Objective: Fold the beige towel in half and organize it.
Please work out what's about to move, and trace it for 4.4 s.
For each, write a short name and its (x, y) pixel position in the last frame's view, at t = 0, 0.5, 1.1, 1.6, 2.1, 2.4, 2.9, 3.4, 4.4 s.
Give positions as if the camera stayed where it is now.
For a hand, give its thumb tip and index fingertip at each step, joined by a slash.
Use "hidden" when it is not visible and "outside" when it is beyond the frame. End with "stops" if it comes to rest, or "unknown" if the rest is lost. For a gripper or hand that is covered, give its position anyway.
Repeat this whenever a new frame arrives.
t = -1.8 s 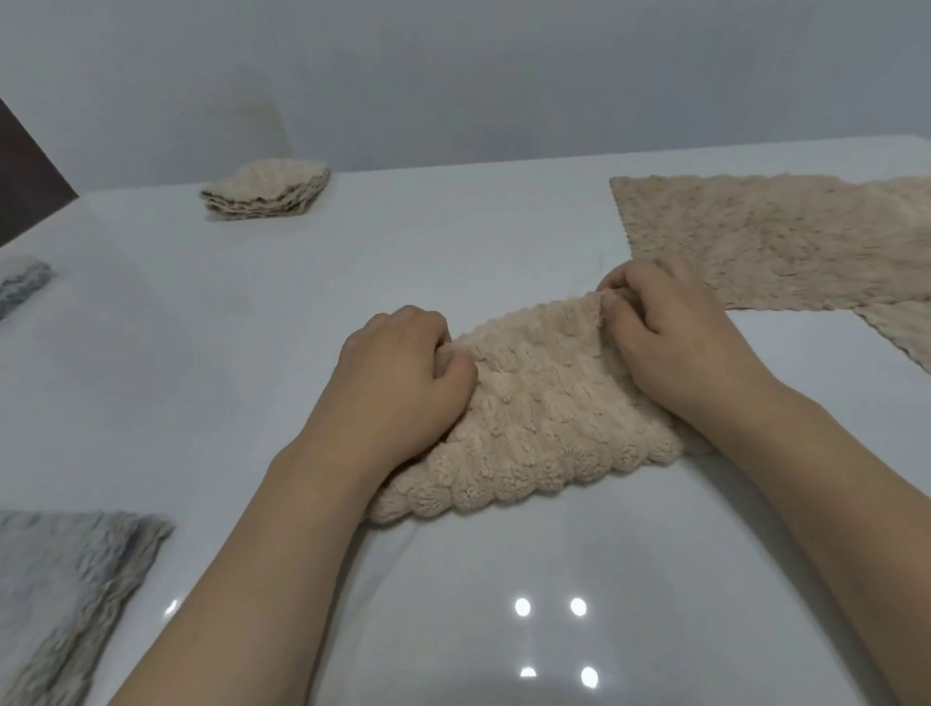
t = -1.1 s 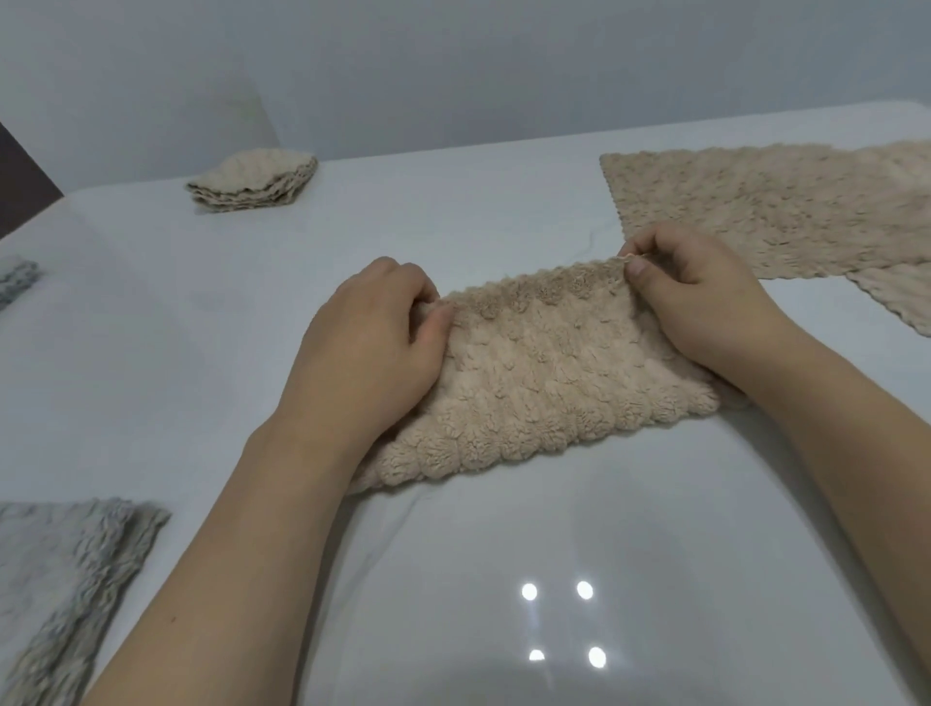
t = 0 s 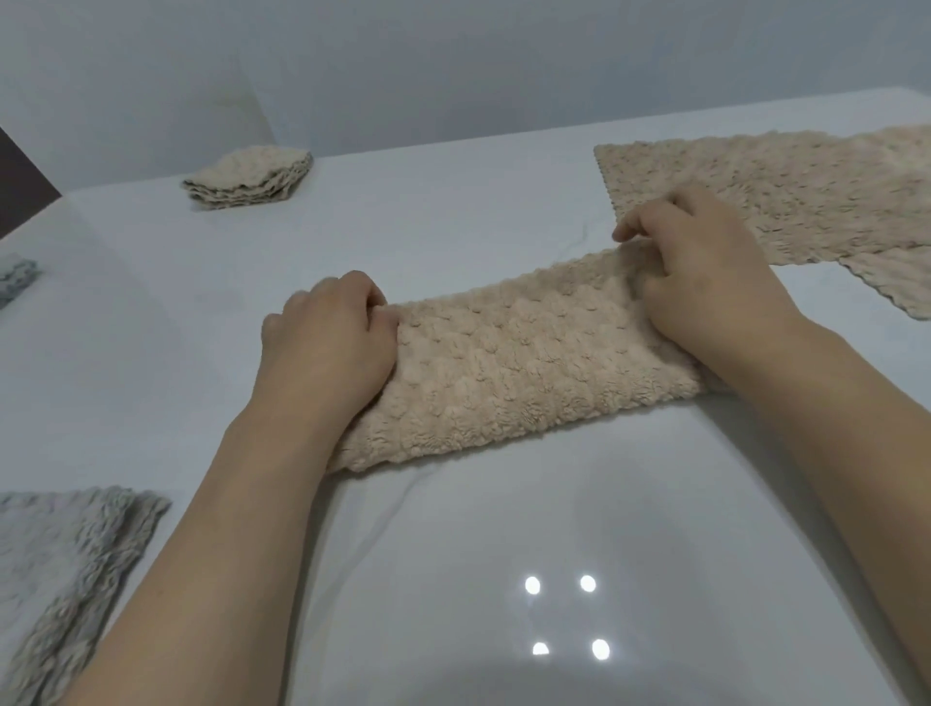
light beige textured towel: (521, 360) (507, 359) (500, 381) (497, 305) (502, 360) (485, 335) (503, 357) (575, 362) (595, 373)
left hand: (382, 298)/(381, 306) (448, 314)/(429, 293) (414, 314)/(451, 328) (436, 293)/(425, 306) (456, 298)/(431, 314) (426, 262)/(417, 289) (422, 314)/(403, 344) (508, 319)/(496, 330) (537, 337)/(497, 353)
right hand: (659, 259)/(627, 236) (538, 313)/(544, 269) (566, 283)/(594, 275) (581, 294)/(540, 300) (523, 279)/(516, 268) (521, 296)/(512, 274) (550, 296)/(535, 302) (595, 285)/(606, 311) (558, 281)/(609, 313)

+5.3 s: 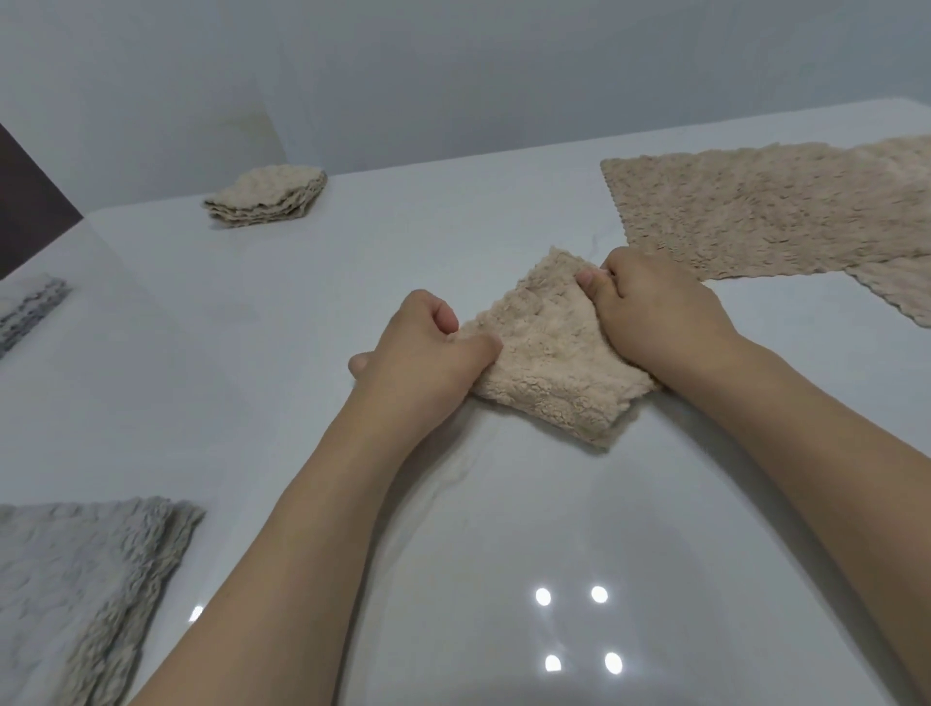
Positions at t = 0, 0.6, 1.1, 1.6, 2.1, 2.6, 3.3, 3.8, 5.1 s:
light beige textured towel: (556, 349) (558, 316) (545, 310) (542, 319) (541, 325) (543, 322) (535, 328) (529, 330) (526, 307)
left hand: (496, 326)/(462, 326) (587, 383)/(535, 360) (502, 363)/(518, 331) (513, 362)/(526, 342) (518, 396)/(524, 343) (533, 364)/(517, 345) (467, 269)/(457, 292) (453, 268)/(444, 303) (457, 248)/(461, 285)
right hand: (582, 267)/(606, 293) (583, 266)/(600, 276) (589, 261)/(613, 279) (584, 265)/(609, 286) (589, 260)/(612, 286) (584, 260)/(604, 281) (571, 281)/(552, 271) (567, 246)/(564, 225) (574, 234)/(590, 276)

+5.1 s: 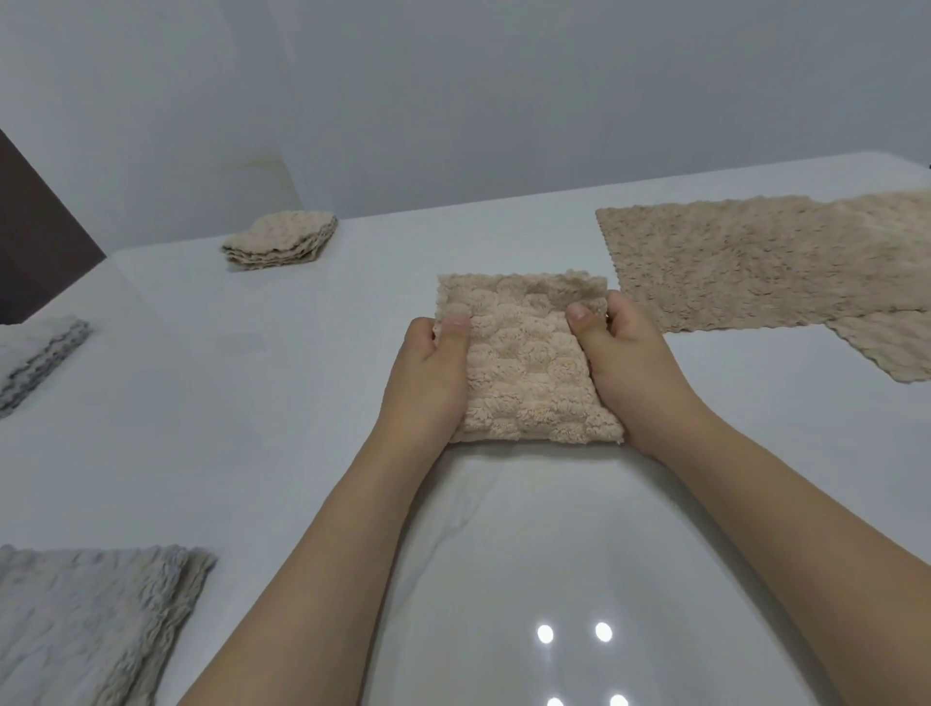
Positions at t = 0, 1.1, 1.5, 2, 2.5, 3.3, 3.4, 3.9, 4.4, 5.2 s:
light beige textured towel: (524, 360) (612, 279) (730, 321) outside outside outside outside outside outside outside
left hand: (459, 306)/(463, 337) (551, 239)/(549, 259) (665, 282)/(661, 312) (883, 408)/(882, 454) outside outside/(920, 643) outside outside outside outside
right hand: (567, 294)/(584, 331) (659, 199)/(651, 232) (774, 221)/(762, 258) outside outside outside outside outside outside outside

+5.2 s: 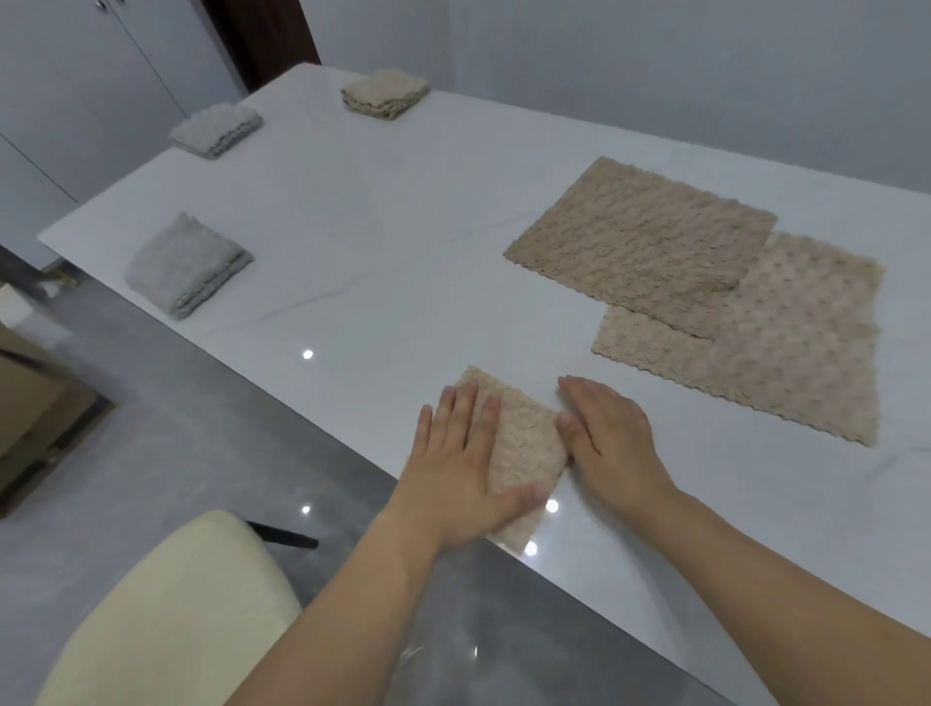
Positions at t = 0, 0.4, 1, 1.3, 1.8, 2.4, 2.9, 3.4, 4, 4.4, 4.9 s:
darker beige textured towel: (643, 245) (643, 245) (643, 245) (643, 245) (643, 245) (649, 244) (655, 240) (622, 199) (544, 136) (538, 163) (529, 169)
left hand: (544, 481)/(490, 385) (618, 348)/(562, 290) (613, 265)/(556, 240) (591, 222)/(540, 212) (551, 238)/(513, 237) (550, 241)/(534, 243) (545, 246)/(543, 248) (506, 202)/(509, 210) (582, 195)/(569, 199) (591, 210)/(585, 227) (583, 215)/(584, 229)
right hand: (563, 410)/(558, 380) (677, 329)/(657, 301) (664, 235)/(646, 217) (644, 192)/(623, 171) (605, 184)/(586, 165) (604, 187)/(583, 164) (605, 190)/(585, 172) (563, 148)/(567, 142) (565, 118)/(559, 129) (559, 141)/(573, 138) (556, 141)/(569, 136)

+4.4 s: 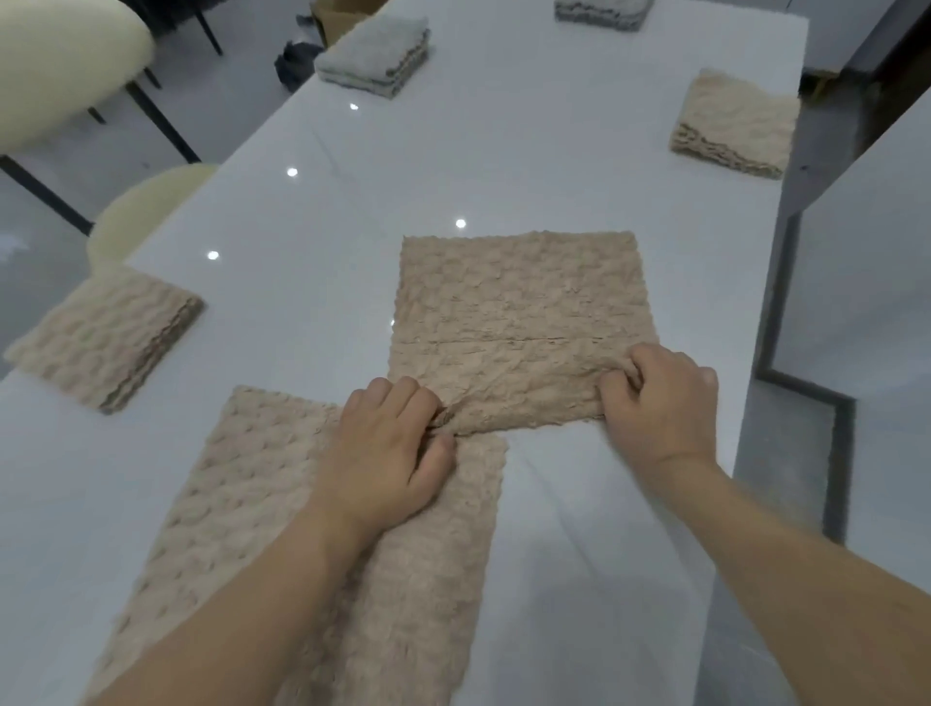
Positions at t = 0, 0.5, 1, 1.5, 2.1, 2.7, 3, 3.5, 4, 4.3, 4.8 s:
darker beige textured towel: (516, 332) (529, 326) (541, 284) (535, 278) (536, 279) (549, 265) (534, 267) (548, 258) (554, 251) (546, 262) (554, 255)
left hand: (443, 430)/(427, 428) (431, 418)/(426, 428) (438, 235)/(432, 248) (432, 242)/(429, 240) (419, 239)/(416, 250) (450, 288)/(445, 287) (485, 277)/(464, 270) (480, 274)/(457, 265) (565, 297)/(513, 259) (456, 278)/(437, 278) (470, 305)/(493, 279)
right hand: (621, 373)/(636, 399) (626, 371)/(642, 391) (619, 221)/(626, 245) (620, 231)/(615, 231) (612, 212)/(624, 241) (569, 161)/(559, 137) (535, 223)/(523, 187) (582, 211)/(564, 177) (581, 212)/(563, 177) (584, 210)/(570, 185) (585, 211)/(580, 212)

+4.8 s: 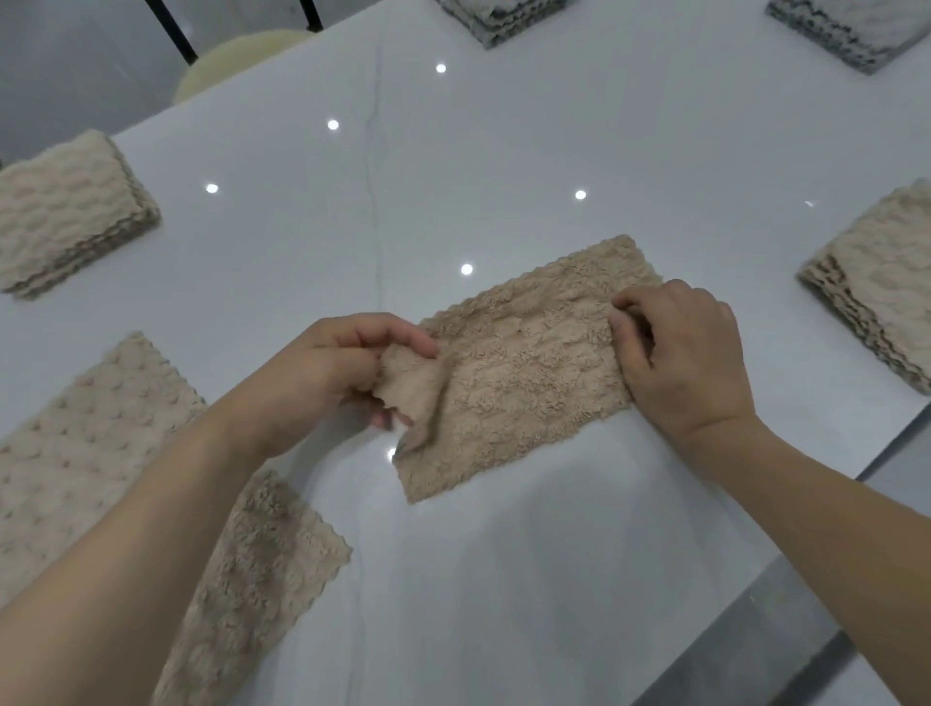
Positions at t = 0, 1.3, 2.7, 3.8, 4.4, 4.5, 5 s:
darker beige textured towel: (531, 364) (610, 331) (591, 328) (590, 308) stops
left hand: (388, 381)/(436, 360) (581, 247)/(581, 236) (566, 263)/(532, 298) (621, 398)/(595, 355) (596, 378)/(587, 368) (580, 385)/(585, 371) (596, 408)/(584, 369)
right hand: (621, 313)/(618, 309) (694, 306)/(674, 280) (631, 261)/(635, 217) (639, 263)/(635, 223) stops

